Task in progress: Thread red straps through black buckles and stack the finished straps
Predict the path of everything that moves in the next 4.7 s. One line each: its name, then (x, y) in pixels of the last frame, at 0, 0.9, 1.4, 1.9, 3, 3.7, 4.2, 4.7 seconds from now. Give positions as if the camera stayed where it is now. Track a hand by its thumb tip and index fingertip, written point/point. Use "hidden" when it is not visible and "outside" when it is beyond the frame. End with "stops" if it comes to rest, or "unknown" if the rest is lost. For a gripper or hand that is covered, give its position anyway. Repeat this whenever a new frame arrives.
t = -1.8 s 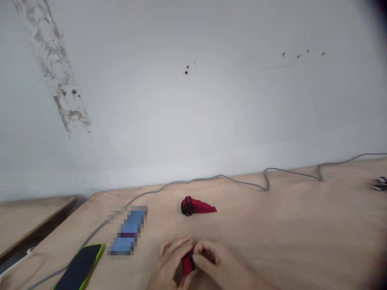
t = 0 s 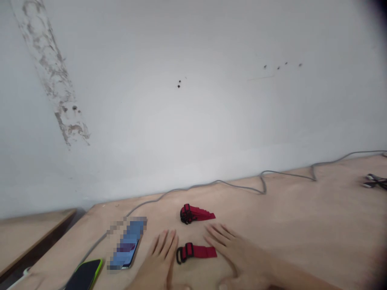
red strap: (200, 252) (200, 252) (199, 253) (202, 259) (198, 258) (192, 252) (215, 245) (194, 232)
black slider buckle: (189, 251) (189, 251) (190, 250) (194, 257) (202, 258) hidden hidden (218, 257)
black loop buckle: (180, 255) (180, 255) (182, 256) (187, 258) hidden hidden (193, 265) (170, 241)
left hand: (187, 288)/(180, 239) (181, 270)/(175, 239) (190, 253)/(190, 238) (196, 265)/(195, 248) (192, 265)/(200, 257) (189, 260)/(190, 244) (192, 262)/(199, 260) (176, 240)/(180, 242)
right hand: outside/(204, 236) (219, 260)/(217, 232) unknown

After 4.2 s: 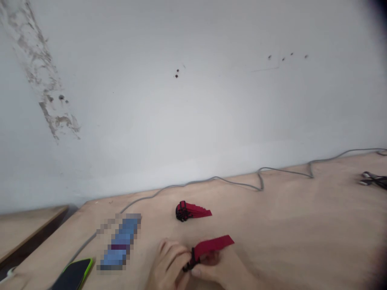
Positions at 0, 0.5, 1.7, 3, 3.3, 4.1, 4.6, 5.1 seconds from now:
red strap: (210, 245) (189, 231) (194, 238) stops
red strap: hidden hidden hidden (209, 267) (203, 261) (197, 268) (212, 248) (188, 234)
black slider buckle: hidden (213, 256) (212, 268) stops
black loop buckle: (187, 267) (164, 241) (188, 270) hidden hidden hidden hidden (189, 272)
black slider buckle: hidden hidden hidden (204, 269) (193, 262) hidden hidden (215, 249)
black loop buckle: hidden hidden hidden hidden (186, 266) (186, 270) (188, 271) (166, 249)
left hand: (186, 262)/(194, 260) (170, 240)/(174, 242) (187, 266)/(188, 251) (201, 281)/(201, 261) (190, 271)/(192, 252) (189, 269)/(196, 259) (191, 270)/(193, 256) (170, 247)/(175, 246)

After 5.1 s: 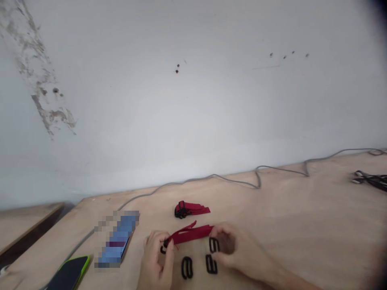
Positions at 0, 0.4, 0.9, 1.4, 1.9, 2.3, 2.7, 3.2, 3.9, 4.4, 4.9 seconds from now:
red strap: (186, 230) (208, 263) (206, 198) (196, 230) (196, 230) (196, 230) (196, 230) (196, 230) hidden hidden hidden
red strap: hidden hidden hidden (191, 208) (195, 220) (207, 266) (203, 271) (190, 262) (193, 234) (193, 238) (210, 221)
black slider buckle: (214, 245) (212, 252) (210, 261) stops
black loop buckle: (165, 246) (183, 262) (183, 268) (179, 269) (175, 268) hidden hidden hidden (181, 266) hidden hidden
black slider buckle: hidden hidden hidden hidden (189, 219) (203, 267) (201, 271) (203, 265) (218, 228) (208, 259) (198, 264)
black loop buckle: hidden hidden hidden hidden (184, 224) hidden hidden hidden (168, 249) (173, 250) (187, 259)
left hand: (169, 243)/(174, 243) (188, 262)/(192, 258) (176, 259)/(188, 258) (180, 263)/(186, 264) (183, 260)/(187, 246) (195, 276)/(198, 261) (198, 277)/(197, 250) unknown
right hand: (214, 256)/(212, 242) (207, 263)/(202, 249) (202, 195)/(196, 201) (187, 217)/(183, 207) (195, 226)/(192, 216) (210, 268)/(209, 272) (205, 281)/(205, 274) (200, 281)/(188, 258) (214, 237)/(211, 232) (217, 277)/(204, 242) (214, 212)/(211, 218)

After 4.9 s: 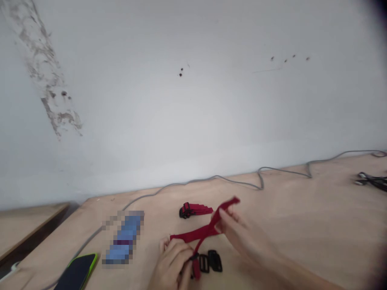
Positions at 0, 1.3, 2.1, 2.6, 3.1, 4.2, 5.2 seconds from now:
red strap: (215, 222) (208, 234) (208, 234) (208, 234) hidden hidden hidden
red strap: hidden (208, 268) (206, 266) (193, 262) (203, 243) (216, 247) (199, 235)
black slider buckle: hidden hidden (204, 266) (204, 267) (216, 237) hidden hidden
black loop buckle: hidden hidden (191, 268) (184, 269) (182, 263) (203, 271) (191, 265)
left hand: (185, 258)/(197, 257) (203, 281)/(203, 259) (195, 273)/(200, 252) (193, 268)/(197, 250) (183, 254)/(189, 255) (201, 274)/(208, 264) (198, 263)/(199, 268)
right hand: (219, 212)/(216, 219) (210, 269)/(211, 272) (209, 279)/(212, 270) (205, 285)/(192, 260) (216, 239)/(213, 230) (210, 249)/(209, 253) (193, 225)/(191, 231)

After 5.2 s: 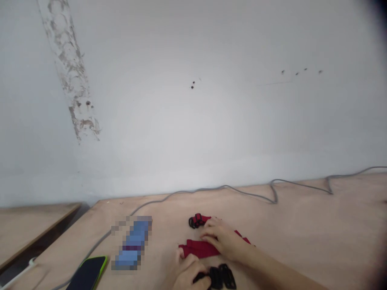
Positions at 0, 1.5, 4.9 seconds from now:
red strap: (209, 246) (222, 247) hidden
red strap: (204, 219) (220, 279) (230, 209)
black slider buckle: hidden (208, 276) (225, 273)
black loop buckle: hidden (201, 278) (208, 281)
left hand: (208, 276)/(209, 282) (207, 284)/(209, 260) (199, 273)/(212, 275)
right hand: (202, 235)/(200, 241) (225, 289)/(225, 289) (230, 205)/(222, 210)

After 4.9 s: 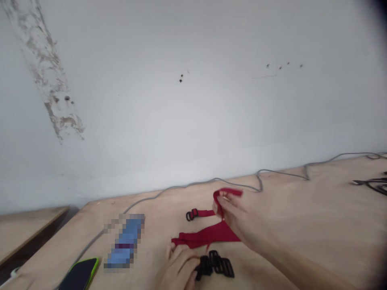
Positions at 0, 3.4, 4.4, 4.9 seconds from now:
red strap: (219, 201) (209, 235) (209, 235) hidden
red strap: (203, 213) (233, 278) (226, 289) (214, 219)
black slider buckle: (195, 213) (210, 274) (218, 278) (222, 281)
black loop buckle: (189, 216) (201, 279) outside hidden
left hand: (191, 264)/(203, 264) (194, 271)/(201, 271) outside unknown
right hand: (219, 197)/(212, 202) outside/(210, 272) (222, 280)/(225, 287) (205, 211)/(203, 217)

